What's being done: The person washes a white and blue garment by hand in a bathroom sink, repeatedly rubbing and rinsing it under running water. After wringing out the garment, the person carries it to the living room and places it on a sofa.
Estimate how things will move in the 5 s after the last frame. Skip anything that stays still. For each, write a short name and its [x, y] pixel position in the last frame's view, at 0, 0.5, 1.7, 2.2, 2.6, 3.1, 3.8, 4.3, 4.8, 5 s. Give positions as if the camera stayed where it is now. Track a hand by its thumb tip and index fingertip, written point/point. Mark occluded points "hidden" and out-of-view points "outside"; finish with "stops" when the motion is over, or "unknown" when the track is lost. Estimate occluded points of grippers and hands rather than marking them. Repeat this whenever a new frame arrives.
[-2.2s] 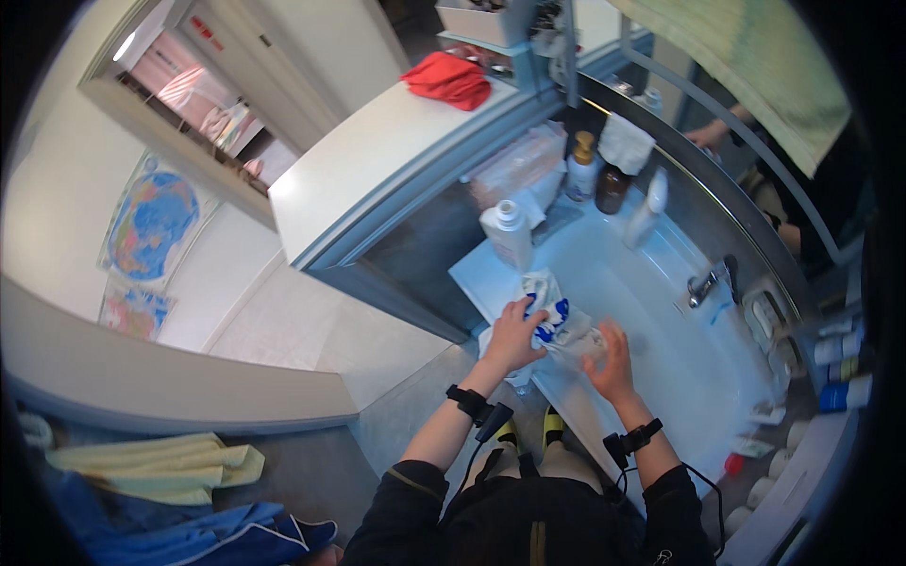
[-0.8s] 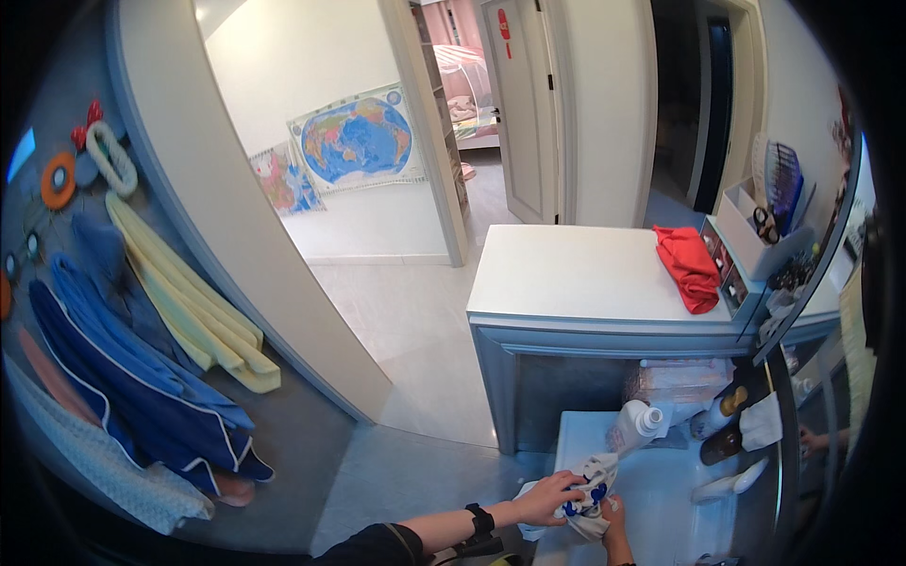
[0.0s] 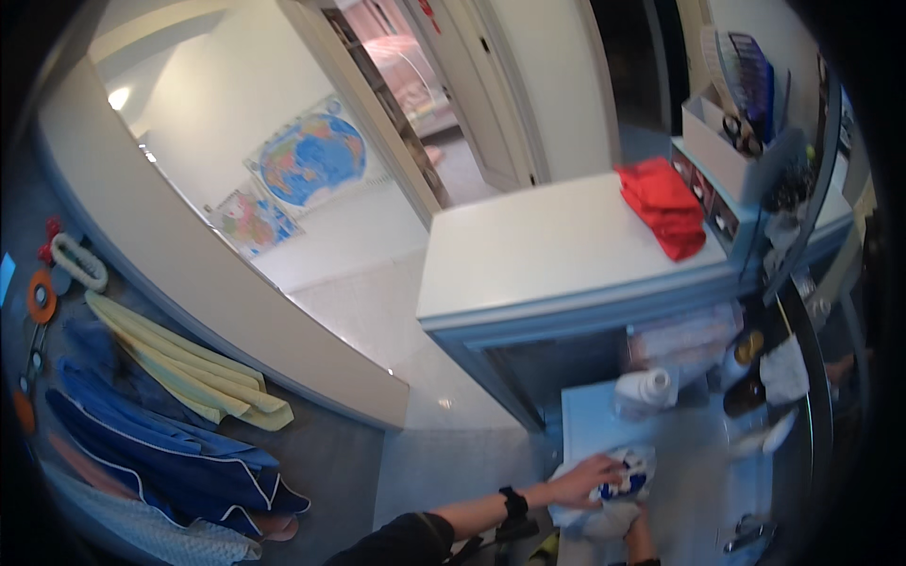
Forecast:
white garment with blue print: [614, 487] [615, 498] [505, 498] [359, 435] [318, 412] [319, 297] [391, 135] [385, 90] [340, 44] [357, 21]
left hand: [597, 500]/[618, 481] [585, 515]/[614, 492] [465, 520]/[465, 503] [341, 461]/[333, 443] [299, 430]/[296, 414] [303, 312]/[298, 297] [388, 138]/[377, 129] [381, 89]/[375, 84] [338, 44]/[335, 41] [351, 20]/[350, 17]
right hand: [635, 481]/[622, 479] [642, 511]/[630, 508] [505, 543]/[548, 505] [365, 457]/[384, 430] [315, 427]/[335, 411] [324, 299]/[340, 290] [404, 134]/[401, 139] [393, 87]/[391, 90] [348, 37]/[348, 42] [361, 15]/[365, 18]

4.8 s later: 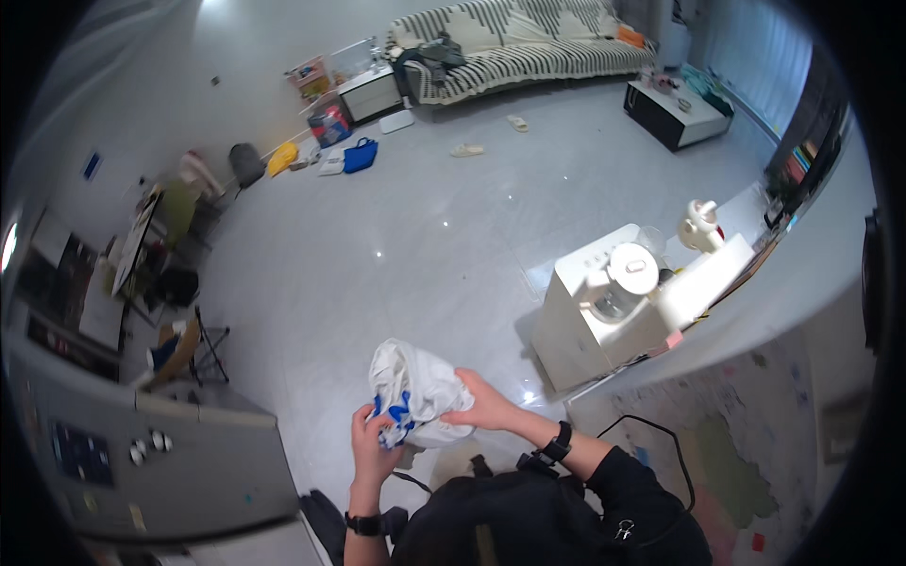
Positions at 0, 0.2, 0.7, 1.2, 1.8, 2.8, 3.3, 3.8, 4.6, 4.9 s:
white garment with blue print: [416, 393] [521, 168] outside outside outside outside outside outside hidden hidden
left hand: [406, 437]/[393, 421] [491, 196]/[486, 158] outside outside outside outside outside outside [733, 31]/[733, 36] [733, 21]/[731, 24]
right hand: [449, 417]/[453, 376] [551, 177]/[561, 158] outside outside outside outside/[703, 0] outside outside [724, 27]/[725, 32] [721, 15]/[723, 19]

